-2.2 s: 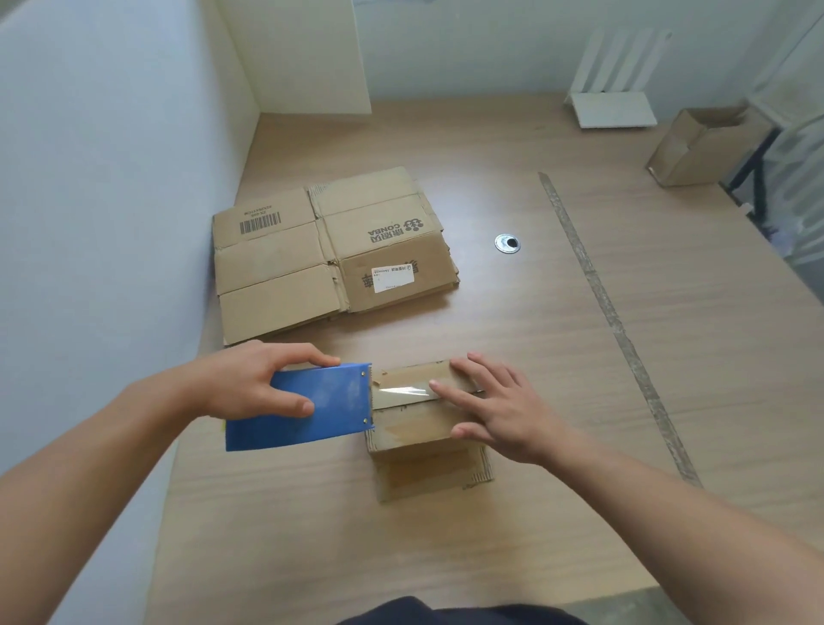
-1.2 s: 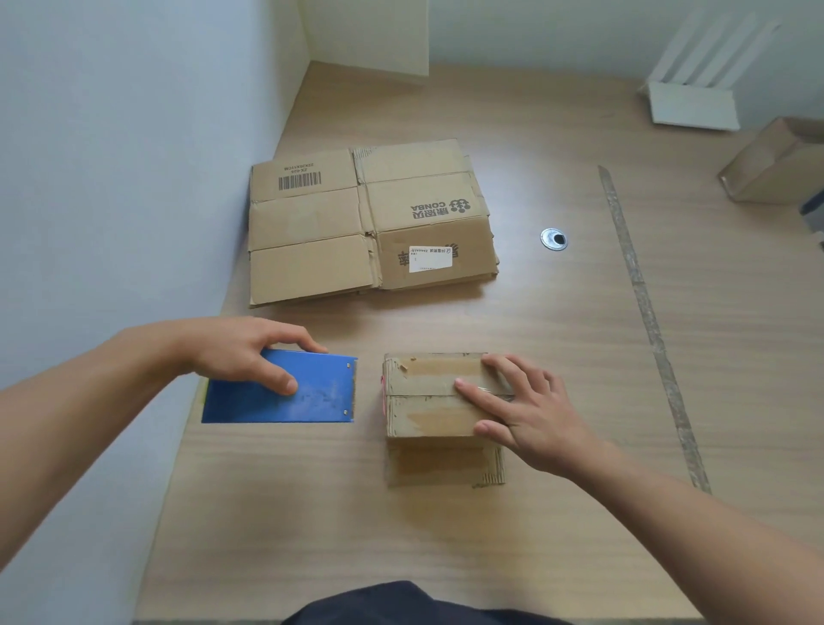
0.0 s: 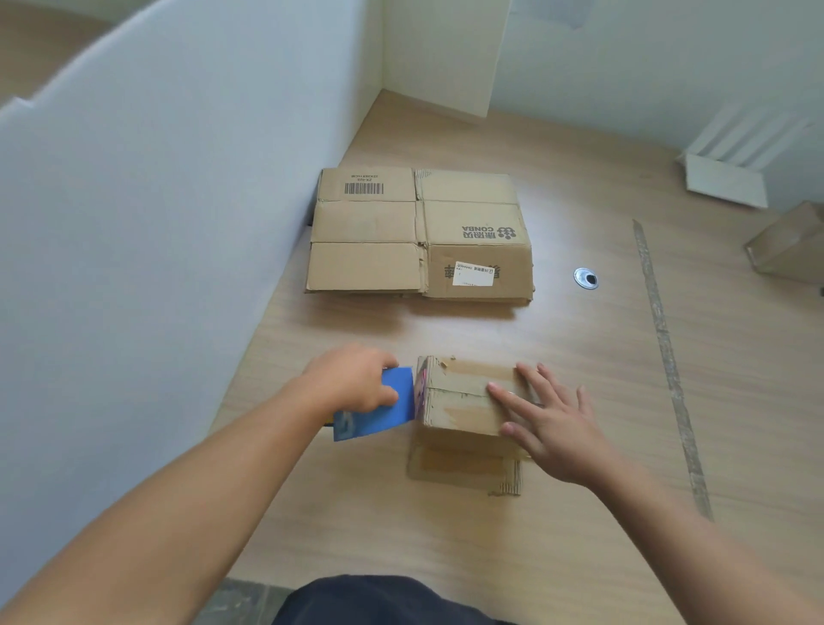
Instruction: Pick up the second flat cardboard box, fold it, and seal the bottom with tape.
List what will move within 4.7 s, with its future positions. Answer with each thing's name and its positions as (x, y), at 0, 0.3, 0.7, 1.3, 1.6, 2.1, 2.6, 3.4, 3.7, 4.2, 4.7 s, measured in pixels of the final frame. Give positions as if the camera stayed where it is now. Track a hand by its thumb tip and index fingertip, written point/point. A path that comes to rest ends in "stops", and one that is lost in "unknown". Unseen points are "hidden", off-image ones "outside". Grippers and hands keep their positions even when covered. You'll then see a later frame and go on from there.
blue tape dispenser with yellow tape roll: (371, 405) (356, 393) (359, 382) (359, 381) (367, 381) (381, 385) (389, 382) (397, 402) (394, 404) (384, 389) (384, 395)
small brown cardboard box: (471, 412) (478, 407) (482, 405) (468, 375) (464, 380) (462, 382) (468, 382) (469, 416) (468, 411) (472, 386) (476, 374)
left hand: (389, 392)/(395, 373) (366, 376)/(371, 343) (363, 364)/(362, 325) (362, 365)/(364, 324) (370, 364)/(370, 323) (385, 370)/(382, 327) (391, 370)/(387, 327) (399, 389)/(394, 344) (394, 390)/(389, 344) (387, 376)/(379, 330) (380, 425)/(397, 366)
right hand: (504, 422)/(488, 385) (453, 391)/(472, 365) (437, 420)/(467, 376) (460, 439)/(442, 403) (425, 427)/(459, 354) (461, 374)/(501, 318) (489, 332)/(494, 332) (459, 353)/(466, 338) (472, 336)/(473, 361) (469, 364)/(470, 339) (454, 430)/(448, 382)

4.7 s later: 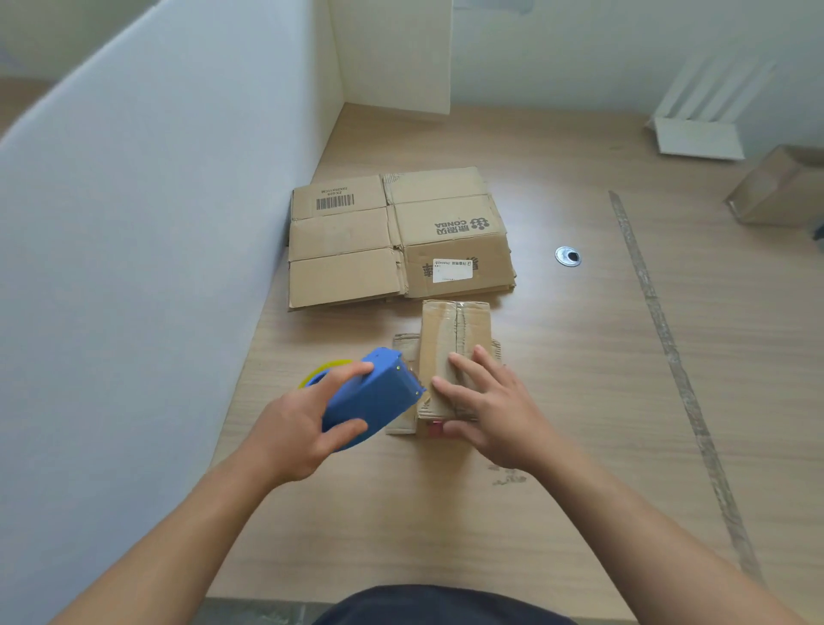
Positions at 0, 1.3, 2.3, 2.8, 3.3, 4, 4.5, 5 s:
blue tape dispenser with yellow tape roll: (363, 398) (394, 403) (364, 402) (365, 399) (363, 403) (364, 396) stops
small brown cardboard box: (455, 365) (473, 365) (473, 365) (473, 365) (473, 365) (465, 360) (459, 352) (462, 343)
left hand: (363, 427)/(373, 368) (394, 447)/(418, 417) (378, 400)/(412, 370) (381, 396)/(408, 376) (380, 402)/(404, 383) (383, 396)/(405, 375) (384, 393)/(407, 372) (383, 391)/(409, 366)
right hand: (442, 423)/(434, 377) (462, 395)/(445, 394) (501, 395)/(511, 421) (494, 400)/(502, 425) (487, 405)/(499, 431) (478, 419)/(482, 428) (480, 412)/(480, 396) (435, 412)/(437, 356)

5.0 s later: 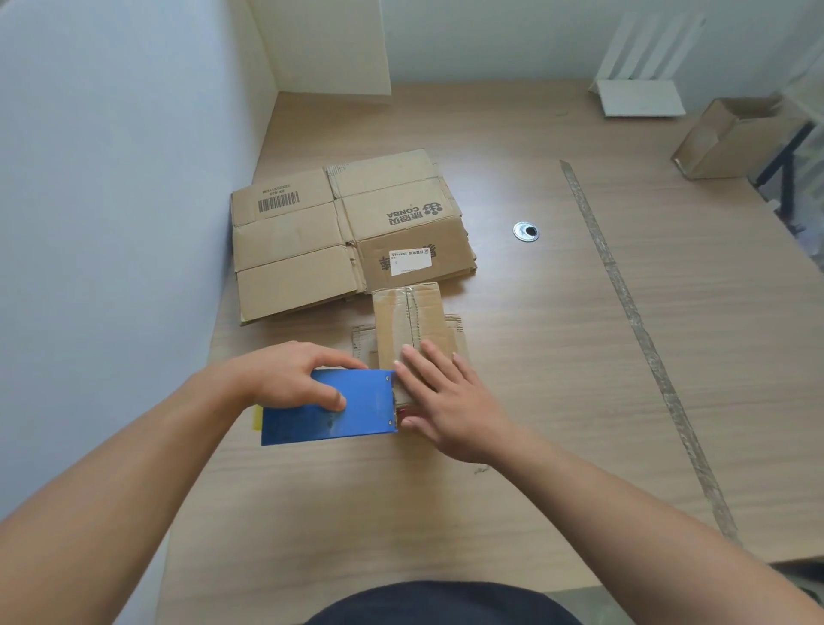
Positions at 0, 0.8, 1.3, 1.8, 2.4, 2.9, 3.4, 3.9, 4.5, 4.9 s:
blue tape dispenser with yellow tape roll: (327, 406) (284, 403) (283, 402) (323, 394) (316, 392) (336, 385) (321, 381) (303, 420) (323, 425) (352, 417)
small brown cardboard box: (416, 345) (392, 334) (379, 336) (378, 340) (379, 345) (379, 343) (376, 353) (366, 380) (404, 378) (444, 372)
left hand: (345, 402)/(372, 371) (301, 398)/(335, 362) (301, 395)/(328, 357) (334, 373)/(354, 333) (316, 376)/(332, 334) (343, 381)/(349, 347) (349, 380)/(341, 360) (314, 400)/(311, 360) (325, 401)/(315, 360) (349, 399)/(330, 360)
right hand: (405, 412)/(400, 355) (404, 394)/(401, 355) (404, 393)/(402, 354) (389, 403)/(396, 359) (386, 405)/(395, 363) (375, 396)/(394, 366) (381, 392)/(398, 365) (393, 410)/(398, 349) (423, 412)/(414, 359) (437, 436)/(425, 373)

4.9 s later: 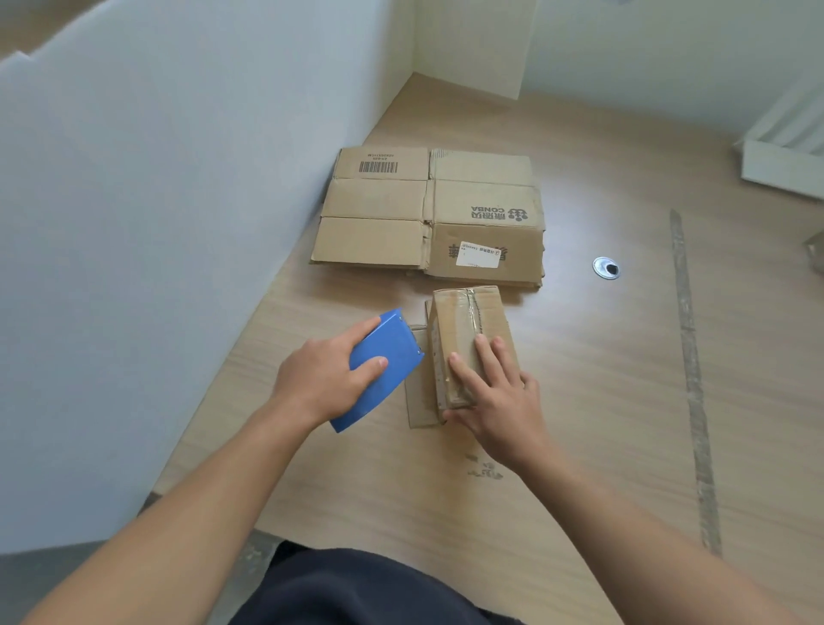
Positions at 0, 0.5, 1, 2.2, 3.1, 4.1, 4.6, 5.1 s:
blue tape dispenser with yellow tape roll: (375, 370) (374, 358) (364, 357) (377, 380) (385, 379) (382, 384) (377, 361) (383, 359)
small brown cardboard box: (471, 353) (474, 357) (494, 390) (486, 350) (473, 350) (482, 354) stops
left hand: (377, 352)/(373, 314) (376, 344)/(372, 304) (364, 345)/(365, 302) (372, 393)/(393, 347) (378, 414)/(410, 383) (377, 388)/(424, 344) (397, 358)/(427, 344) (405, 358)/(429, 348)
right hand: (444, 422)/(454, 360) (442, 373)/(469, 316) (437, 395)/(453, 331) (460, 393)/(455, 350) (453, 380)/(460, 334) (510, 392)/(515, 409) (516, 383)/(516, 413) (509, 393)/(509, 421)

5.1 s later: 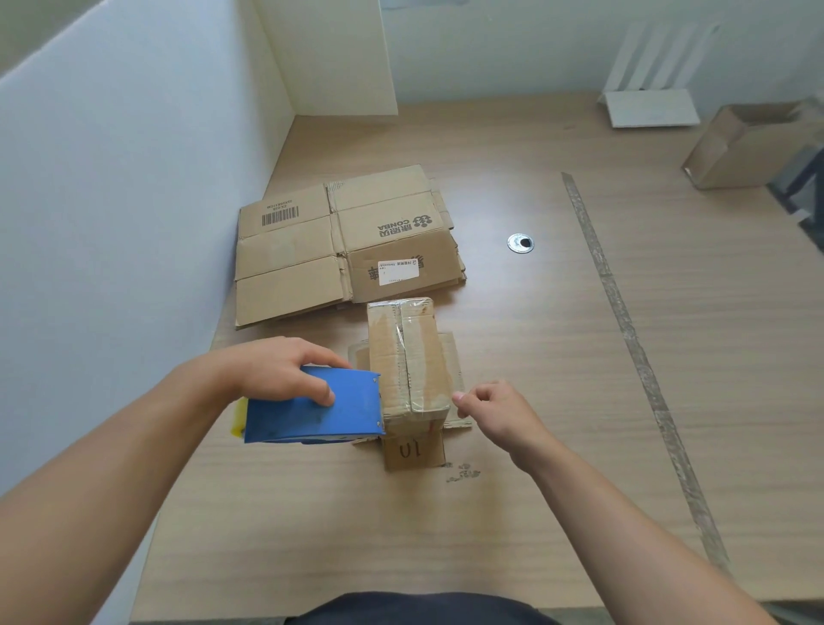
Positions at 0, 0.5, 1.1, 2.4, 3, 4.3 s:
small brown cardboard box: (407, 369) (407, 369) (407, 369) (403, 357) (402, 356) (398, 353)
right hand: (454, 393)/(462, 419) (443, 395)/(457, 420) (433, 413)/(438, 428) (445, 386)/(442, 380) (439, 379)/(433, 398) (400, 382)/(417, 354)

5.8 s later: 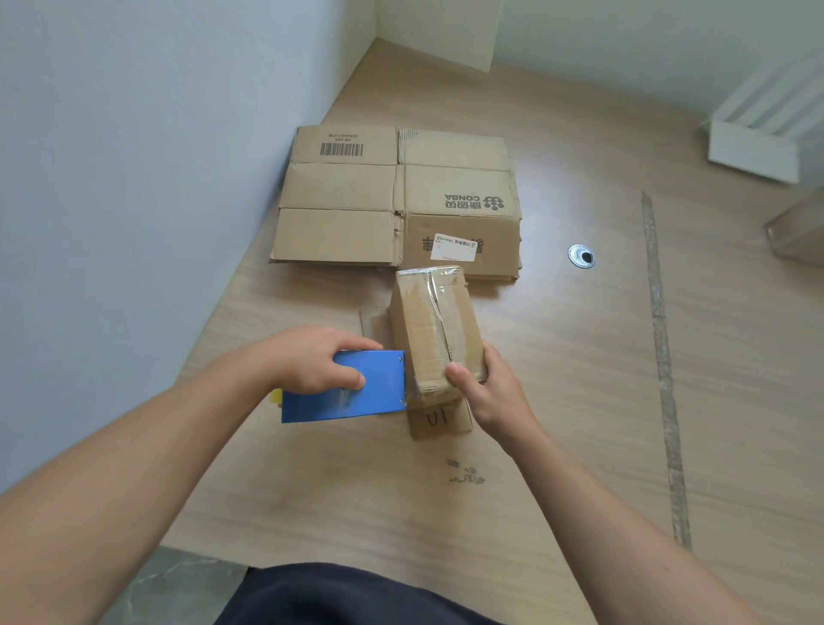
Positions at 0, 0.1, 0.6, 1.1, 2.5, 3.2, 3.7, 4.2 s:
blue tape dispenser with yellow tape roll: (342, 388) (346, 387) (374, 402) (313, 393) (299, 398) stops
small brown cardboard box: (436, 341) (437, 342) (443, 341) (442, 344) (437, 348) (440, 344) (442, 347) (448, 360)
left hand: (363, 380)/(386, 349) (366, 375)/(387, 345) (388, 365)/(386, 360) (338, 393)/(339, 349) (401, 402)/(409, 372) (402, 386)/(403, 343) (400, 375)/(389, 347) (394, 360)/(398, 346)
right hand: (449, 363)/(457, 344) (449, 364)/(458, 342) (447, 362)/(459, 349) (448, 365)/(489, 330) (456, 405)/(447, 366) (438, 401)/(441, 366) (439, 397)/(440, 370) (479, 336)/(502, 309)

